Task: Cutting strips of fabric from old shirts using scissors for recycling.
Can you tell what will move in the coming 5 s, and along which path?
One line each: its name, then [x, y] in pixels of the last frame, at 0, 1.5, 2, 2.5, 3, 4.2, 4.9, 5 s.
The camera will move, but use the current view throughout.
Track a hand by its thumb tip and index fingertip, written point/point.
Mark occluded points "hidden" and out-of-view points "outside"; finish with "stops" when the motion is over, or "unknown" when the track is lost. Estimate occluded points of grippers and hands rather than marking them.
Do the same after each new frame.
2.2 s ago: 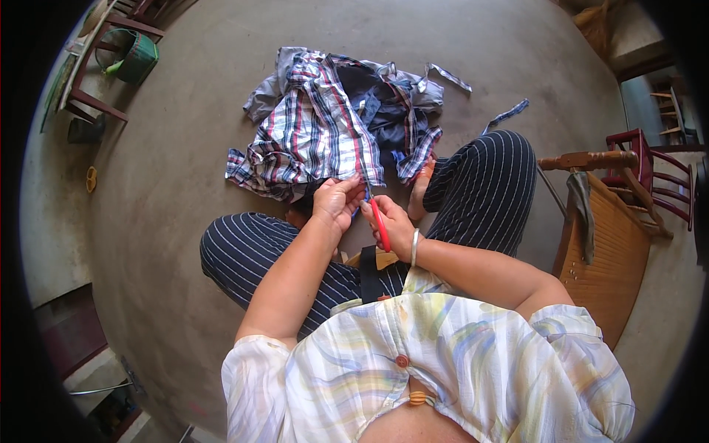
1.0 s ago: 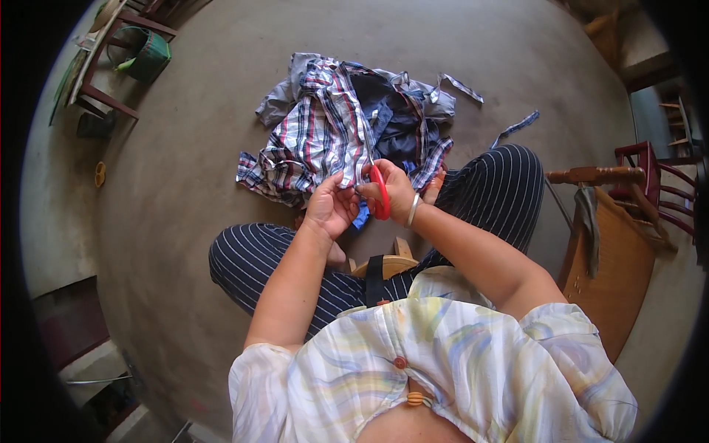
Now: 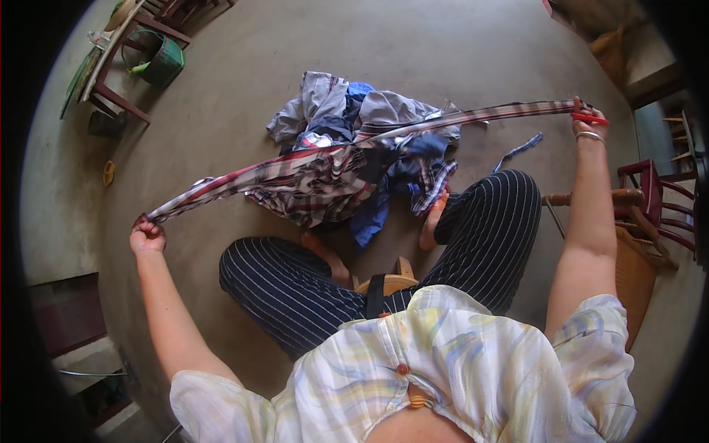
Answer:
red-handled scissors: [587, 116] [548, 82] [424, 218] [440, 213] [430, 251] [413, 252] [422, 253] [446, 234]
plaid shirt: [316, 181] [308, 150] [340, 172] [339, 178] [338, 173] stops
plaid fabric strips: [476, 115] [483, 97] hidden hidden hidden hidden hidden hidden
left hand: [140, 217]/[140, 218] [317, 184]/[330, 190] [400, 220]/[405, 230] [387, 217]/[391, 218] [383, 209]/[384, 208] [386, 216]/[389, 216] [369, 209]/[372, 209] [363, 206]/[365, 206]
right hand: [590, 107]/[594, 112] [547, 73]/[550, 75] [407, 223]/[416, 205] [423, 216]/[432, 199] [419, 251]/[423, 254] [400, 241]/[404, 251] [412, 249]/[414, 254] [427, 232]/[430, 228]

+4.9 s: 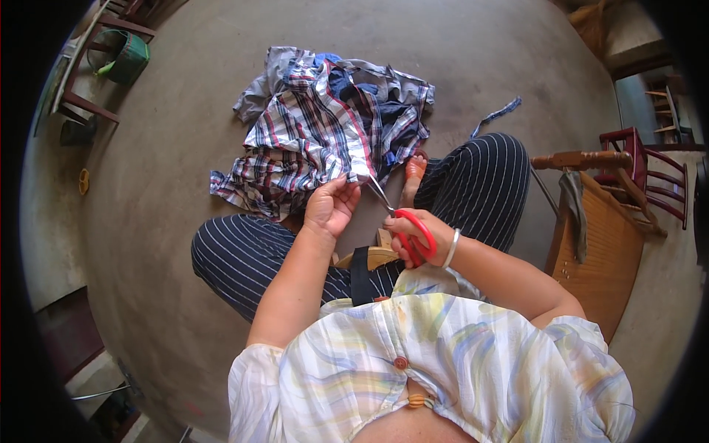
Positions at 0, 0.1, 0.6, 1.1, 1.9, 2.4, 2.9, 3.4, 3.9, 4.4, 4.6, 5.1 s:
red-handled scissors: [401, 220] [425, 199] [365, 170] [513, 103] [628, 125] [628, 88] hidden [646, 122] [638, 288] [402, 139] [354, 148] [359, 195]
plaid shirt: [301, 140] [301, 141] [298, 136] [273, 174] [243, 220] [264, 217] [237, 139] [273, 166] [280, 155] [291, 167] [260, 159] [261, 175]
plaid fabric strips: hidden hidden hidden [416, 100] [495, 161] [491, 126] [493, 21] [488, 97] [503, 208] [384, 149] stops
left hand: [342, 179]/[344, 179] [335, 176]/[337, 176] [313, 179]/[317, 180] [147, 216]/[146, 224] [112, 304]/[110, 308] [107, 281]/[106, 283] [43, 206]/[42, 201] [256, 153]/[259, 156] [339, 104]/[351, 111] [283, 124]/[292, 118] [296, 158]/[306, 158] [307, 194]/[310, 197]
right hand: [390, 217]/[392, 223] [404, 197]/[407, 194] [351, 177]/[353, 160] [513, 84]/[515, 85] [631, 120]/[629, 115] [634, 83]/[631, 77] unknown

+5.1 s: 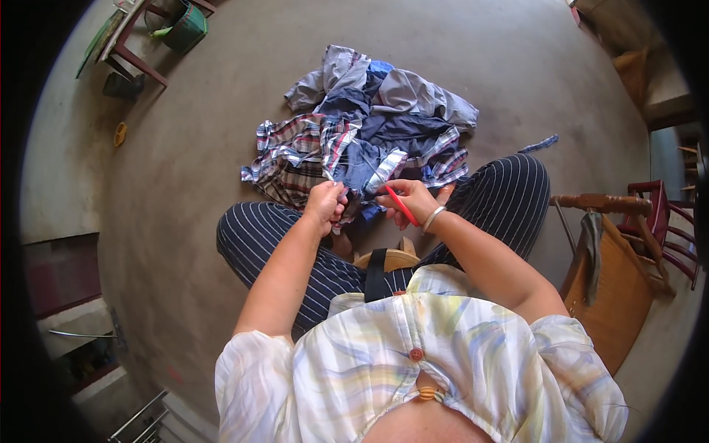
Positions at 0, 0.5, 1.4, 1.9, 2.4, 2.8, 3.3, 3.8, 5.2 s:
red-handled scissors: [393, 197] [380, 202] [368, 193] [368, 196] [370, 197] [370, 195] [381, 187] [414, 168] [412, 179]
plaid shirt: [305, 161] [301, 150] [306, 145] [306, 144] [306, 143] [306, 141] [304, 141] [316, 150] [317, 149]
plaid fabric strips: [432, 153] [432, 153] [432, 153] [432, 153] [432, 153] [432, 153] [432, 153] [440, 137] [443, 138]
left hand: [344, 187]/[346, 190] [324, 176]/[325, 172] [324, 186]/[326, 168] [324, 189]/[329, 167] [329, 188]/[333, 167] [333, 189]/[338, 167] [333, 182]/[339, 157] [369, 153]/[369, 154] [371, 162]/[370, 158]
right hand: [380, 200]/[382, 196] [369, 207]/[362, 206] [361, 200]/[354, 199] [356, 202]/[355, 205] [359, 205]/[359, 209] [358, 201]/[354, 204] [369, 191]/[364, 197] [407, 150]/[400, 164] [400, 168]/[401, 175]

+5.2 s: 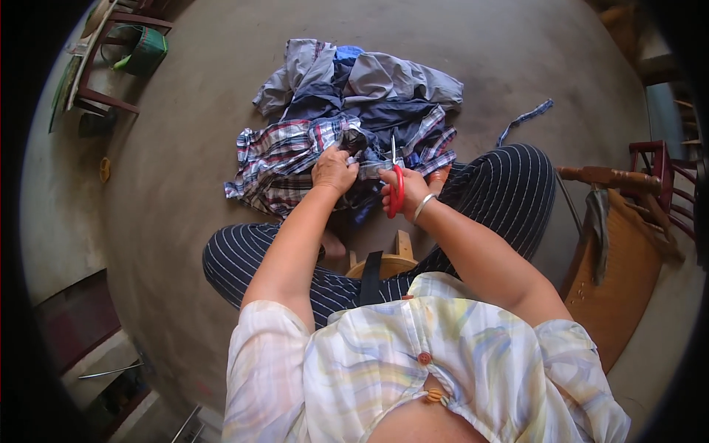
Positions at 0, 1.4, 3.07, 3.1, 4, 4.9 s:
red-handled scissors: [397, 179] [361, 194] [348, 176] [347, 176] [357, 135] [363, 126]
plaid shirt: [290, 161] [274, 166] [272, 162] [272, 162] [278, 161] [291, 180]
plaid fabric strips: [423, 135] [423, 137] [423, 137] [423, 137] [423, 137] [373, 187]
left hand: [351, 164]/[349, 159] [314, 197]/[316, 200] [286, 183]/[290, 184] [286, 184]/[290, 184] [294, 184]/[297, 183] [271, 193]/[266, 185]
right hand: [381, 170]/[384, 176] [352, 205]/[355, 209] [343, 195]/[334, 185] [344, 196]/[335, 186] [346, 150]/[347, 145] [343, 136]/[347, 119]

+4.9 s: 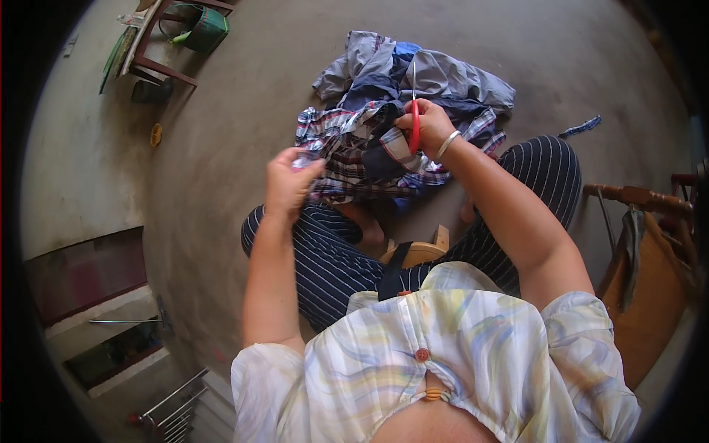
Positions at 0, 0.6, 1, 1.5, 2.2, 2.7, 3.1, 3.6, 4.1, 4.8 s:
red-handled scissors: [414, 114] [388, 125] [388, 162] [384, 184] [385, 171] [385, 170] [390, 168] [396, 148] [433, 50] [642, 38]
plaid shirt: [341, 153] [331, 145] [331, 145] [331, 144] [330, 145] [329, 142] [331, 141] [343, 153] stops
plaid fabric strips: [415, 166] [455, 152] [449, 144] [429, 156] [439, 148] [447, 146] [448, 144] [392, 179] [331, 108] [542, 58]
left hand: [321, 161]/[317, 154] [372, 166]/[379, 162] [349, 162]/[352, 160] [336, 157]/[337, 158] [336, 164]/[339, 162] [354, 167]/[357, 166] [354, 166]/[357, 166] [349, 145]/[352, 143] [276, 29]/[292, 22] [420, 31]/[431, 30]
right hand: [395, 121]/[400, 107] [386, 133]/[388, 108] [376, 171]/[373, 169] [374, 185]/[370, 198] [376, 178]/[373, 184] [372, 178]/[372, 182] [375, 177]/[378, 182] [382, 153]/[387, 156] [416, 61]/[414, 39] [631, 28]/[633, 20]

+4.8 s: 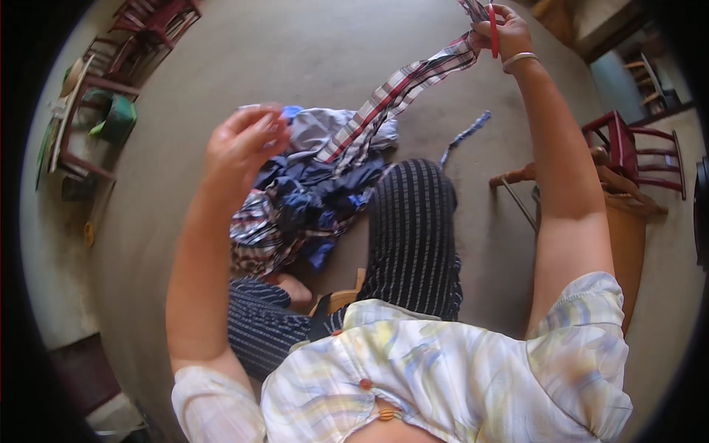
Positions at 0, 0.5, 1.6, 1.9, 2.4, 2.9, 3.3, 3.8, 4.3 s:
red-handled scissors: [493, 24] [544, 36] [608, 68] [608, 56] [469, 175] [450, 213] [397, 109] [331, 192] [284, 99]
plaid shirt: [260, 230] [260, 230] [248, 230] [247, 230] [261, 216] [259, 210] [235, 222] [259, 226] [253, 186]
plaid fabric strips: [404, 86] [494, 75] [544, 99] [559, 79] [474, 141] [464, 163] [468, 128] stops
left hand: [264, 119]/[276, 112] [241, 214]/[244, 215] [215, 236]/[212, 239] [209, 233]/[213, 238] [256, 211]/[258, 216] [277, 212]/[278, 216] [270, 183]/[273, 187] [325, 242]/[328, 243] [254, 218]/[241, 215]
right hand: [478, 21]/[483, 10] [535, 32]/[547, 24] [601, 61]/[614, 69] [603, 43]/[612, 45] [463, 176]/[473, 167] [451, 216]/[453, 206] [383, 120]/[385, 109] [324, 208]/[324, 191] [283, 127]/[270, 100]

